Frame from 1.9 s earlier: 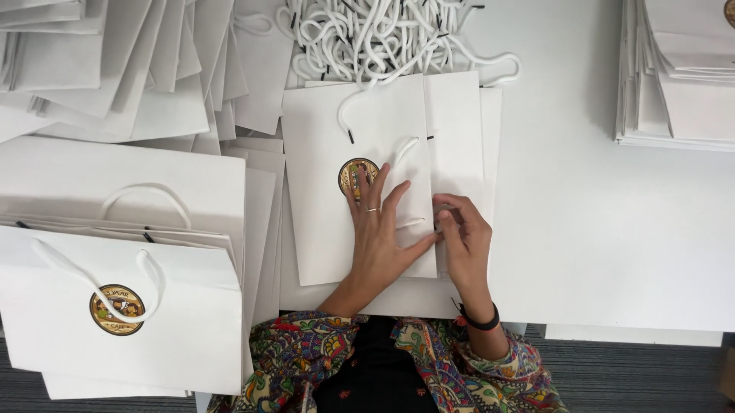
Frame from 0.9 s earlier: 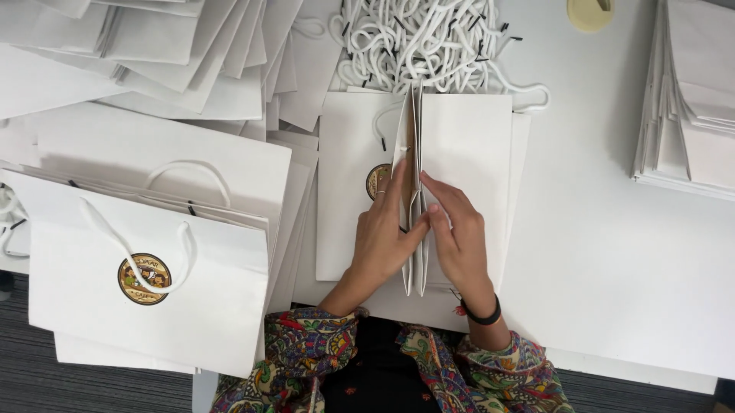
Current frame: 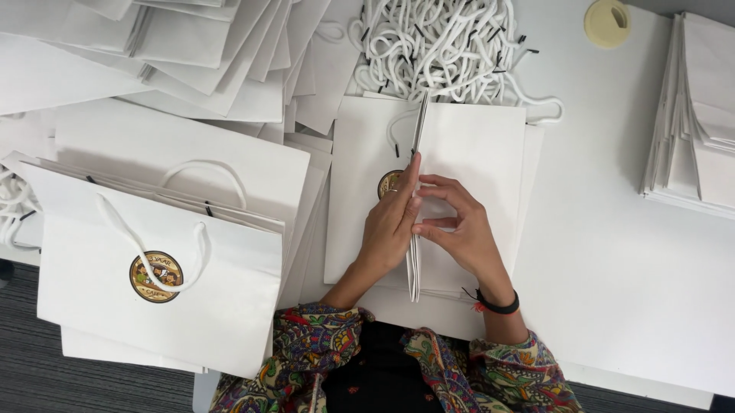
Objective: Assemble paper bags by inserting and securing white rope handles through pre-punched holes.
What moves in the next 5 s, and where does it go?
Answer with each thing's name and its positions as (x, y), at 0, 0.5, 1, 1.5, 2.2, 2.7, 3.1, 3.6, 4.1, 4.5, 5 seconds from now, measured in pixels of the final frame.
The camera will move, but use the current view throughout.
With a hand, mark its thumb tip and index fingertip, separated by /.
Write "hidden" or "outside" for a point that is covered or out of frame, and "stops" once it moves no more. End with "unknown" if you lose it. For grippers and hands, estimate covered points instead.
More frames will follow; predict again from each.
white paper bag with round logo: (419, 195) (421, 195) (420, 195) (425, 198) (422, 195) (423, 198) (426, 195) (425, 197) (428, 196) (431, 196) (436, 196)
white rope handle with black tips: hidden hidden hidden hidden (448, 80) (491, 170) (471, 152) (456, 184) (457, 196) (466, 203) (472, 205)
left hand: (419, 195)/(415, 155) (415, 193)/(413, 156) (406, 194)/(402, 154) (408, 204)/(439, 186) (421, 214)/(421, 210) (414, 216)/(424, 218) (412, 220)/(415, 227) (414, 232)/(416, 232) (419, 242)/(420, 232) (429, 241)/(425, 234) (429, 239)/(426, 236)
right hand: (412, 224)/(417, 190) (413, 230)/(416, 190) (444, 227)/(441, 184) (459, 226)/(453, 186) (454, 96)/(450, 89) (547, 190)/(553, 186) (457, 215)/(467, 197) (452, 224)/(446, 215) (436, 237)/(432, 230) (443, 238)/(441, 232) (441, 239)/(443, 234)

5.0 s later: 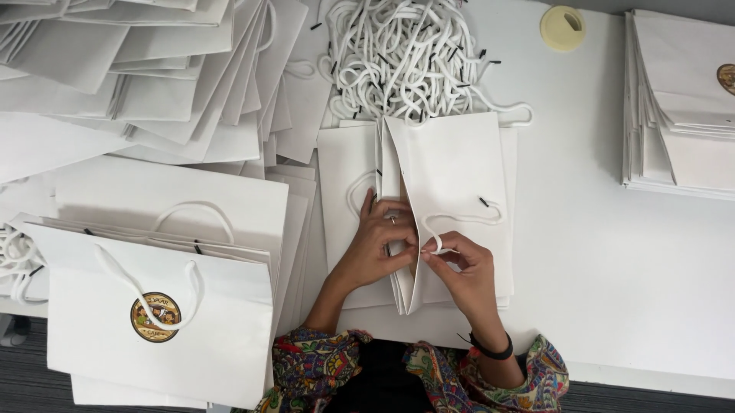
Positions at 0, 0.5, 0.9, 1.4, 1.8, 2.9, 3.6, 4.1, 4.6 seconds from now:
white paper bag with round logo: (416, 212) (414, 224) (410, 229) stops
white rope handle with black tips: (450, 217) (511, 268) (466, 243) (464, 239) (463, 244) (418, 240) (417, 235) (515, 205) (493, 213)
left hand: (415, 254)/(412, 252) (399, 219)/(397, 215) (388, 212)/(378, 173) (393, 216)/(378, 174) (395, 218)/(383, 178) (386, 211)/(386, 186) (381, 210)/(389, 211) (385, 209)/(390, 204) (448, 271)/(447, 217)
right hand: (426, 253)/(427, 248) (593, 224)/(570, 221) (504, 213)/(494, 198) (482, 205)/(491, 181) (456, 207)/(456, 192) (396, 201)/(396, 193) (395, 203)/(388, 188) (539, 203)/(539, 188) (490, 234)/(501, 213)

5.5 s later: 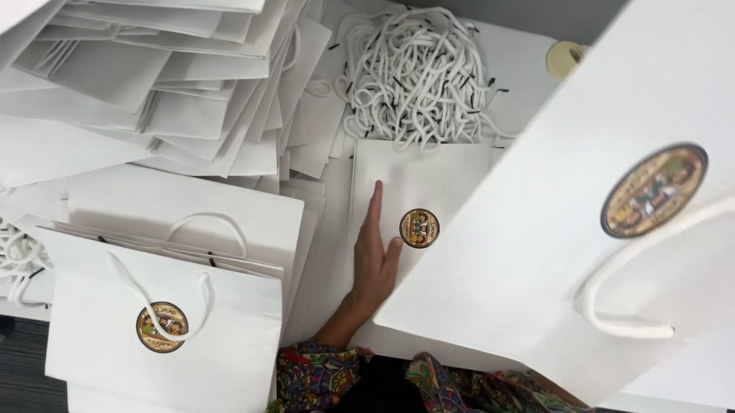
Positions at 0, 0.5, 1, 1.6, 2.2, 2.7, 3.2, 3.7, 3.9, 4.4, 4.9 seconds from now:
white paper bag with round logo: (609, 218) (319, 206) (459, 191) (329, 319) (214, 252) (184, 244) stops
white rope handle with black tips: hidden hidden hidden (435, 259) (301, 257) (274, 227) (279, 240) stops
white rope handle with black tips: hidden hidden hidden hidden hidden hidden hidden (430, 136) (439, 174) (419, 282) (452, 278)
left hand: (389, 235)/(365, 190) (405, 232)/(379, 190) (398, 239)/(384, 205) (443, 253)/(436, 211) (446, 252)/(439, 212) (446, 255)/(440, 215) (446, 255)/(441, 215) (440, 254)/(432, 218) (425, 255)/(415, 216) (394, 234)/(407, 249) (447, 272)/(466, 289)
right hand: (632, 272)/(648, 246) (441, 290)/(459, 231) (544, 264)/(541, 232) (446, 277)/(419, 251) (290, 293)/(291, 253) (267, 259)/(285, 219) (309, 232)/(324, 183) (421, 167)/(423, 142) (437, 201)/(431, 186) (441, 302)/(429, 298) (463, 292)/(457, 286)

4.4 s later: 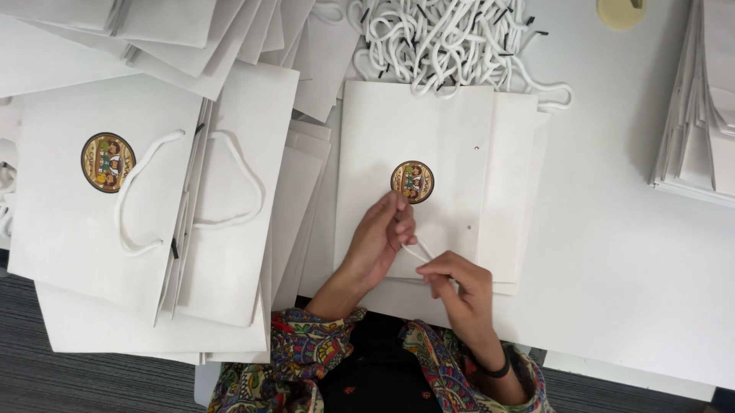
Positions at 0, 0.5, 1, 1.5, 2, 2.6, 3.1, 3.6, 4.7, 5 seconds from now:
white paper bag with round logo: (436, 186) (436, 186) (436, 186) (436, 186) (436, 186) (447, 179) (443, 180) (441, 183) (431, 216) (433, 215)
white rope handle with black tips: (416, 249) (452, 247) (423, 245) (451, 225) (451, 233) (451, 221) (441, 215) (442, 221) (427, 238) (428, 234)
left hand: (393, 195)/(406, 212) (447, 241)/(466, 261) (365, 187)/(382, 192) (442, 233)/(454, 225) (460, 236)/(460, 235) (460, 232)/(460, 228) (457, 229)/(455, 226) (444, 218)/(451, 215) (441, 191)/(447, 183) (445, 190)/(449, 182)
right hand: (438, 272)/(424, 267) (463, 263)/(457, 256) (514, 258)/(508, 252) (464, 243)/(467, 237) (472, 241)/(473, 233) (481, 229)/(477, 218) (466, 234)/(464, 222) (466, 234)/(463, 230) (452, 218)/(456, 201) (471, 208)/(461, 192)

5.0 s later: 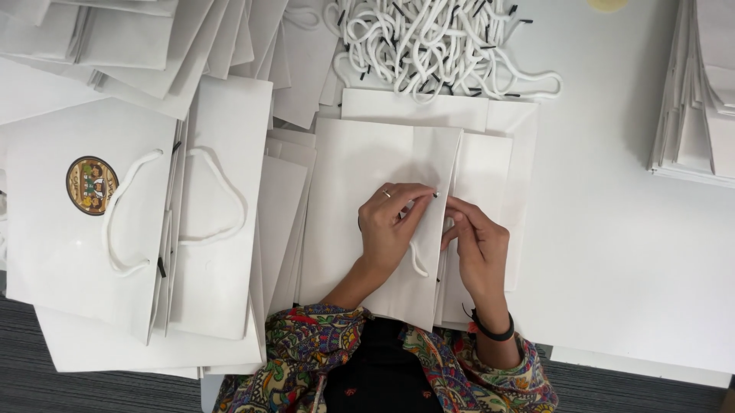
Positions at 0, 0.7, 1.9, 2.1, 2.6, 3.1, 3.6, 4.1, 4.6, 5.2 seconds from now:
white paper bag with round logo: (407, 226) (404, 223) (403, 225) (402, 224) (402, 225) (393, 221) (410, 208) (412, 208) (414, 200) (413, 199)
white rope handle with black tips: (412, 241) (407, 237) (402, 230) (399, 235) (366, 236) (363, 232) (358, 202) (353, 173) (351, 176) (346, 176)
white rope handle with black tips: hidden hidden hidden hidden hidden hidden (443, 95) (504, 212) (443, 227) (462, 214)
left hand: (427, 195)/(430, 187) (419, 188)/(420, 178) (423, 195)/(425, 186) (407, 188)/(409, 183) (449, 245)/(434, 182) (421, 228)/(421, 172) (401, 197)/(405, 153) (404, 215)/(411, 215) (414, 230)/(411, 228) (410, 250)/(401, 244)
right hand: (455, 212)/(445, 196) (444, 214)/(434, 199) (449, 203)/(448, 197) (452, 213)/(454, 191) (452, 211)/(435, 194) (472, 134)/(448, 114) (450, 108)/(446, 101) (520, 207)/(519, 209) (444, 262)/(445, 235) (459, 243)/(458, 234)

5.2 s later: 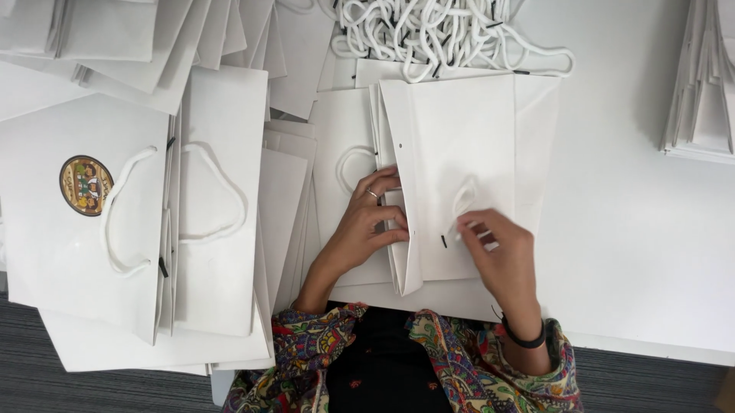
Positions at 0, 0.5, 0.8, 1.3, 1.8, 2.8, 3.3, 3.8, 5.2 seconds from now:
white paper bag with round logo: (413, 186) (414, 184) (415, 182) (418, 181) (419, 179) (411, 198) (417, 222) (418, 222) (428, 216)
white rope handle with black tips: (464, 200) (455, 190) (458, 186) (447, 210) (440, 207) (443, 207) (461, 190) (459, 186) (440, 214)
left hand: (412, 238)/(402, 232) (413, 240)/(407, 232) (417, 236)/(411, 233) (420, 233)/(414, 232) (420, 231)/(414, 229) (398, 186)/(399, 177) (406, 202)/(398, 178) (402, 200)/(395, 171) (421, 197)/(417, 176)
right hand: (461, 229)/(460, 220) (437, 239)/(435, 229) (434, 232)/(430, 222) (438, 227)/(438, 220) (430, 228)/(426, 221) (449, 203)/(446, 198) (475, 167)/(475, 148) (485, 208)/(498, 194) (434, 174)/(447, 179)

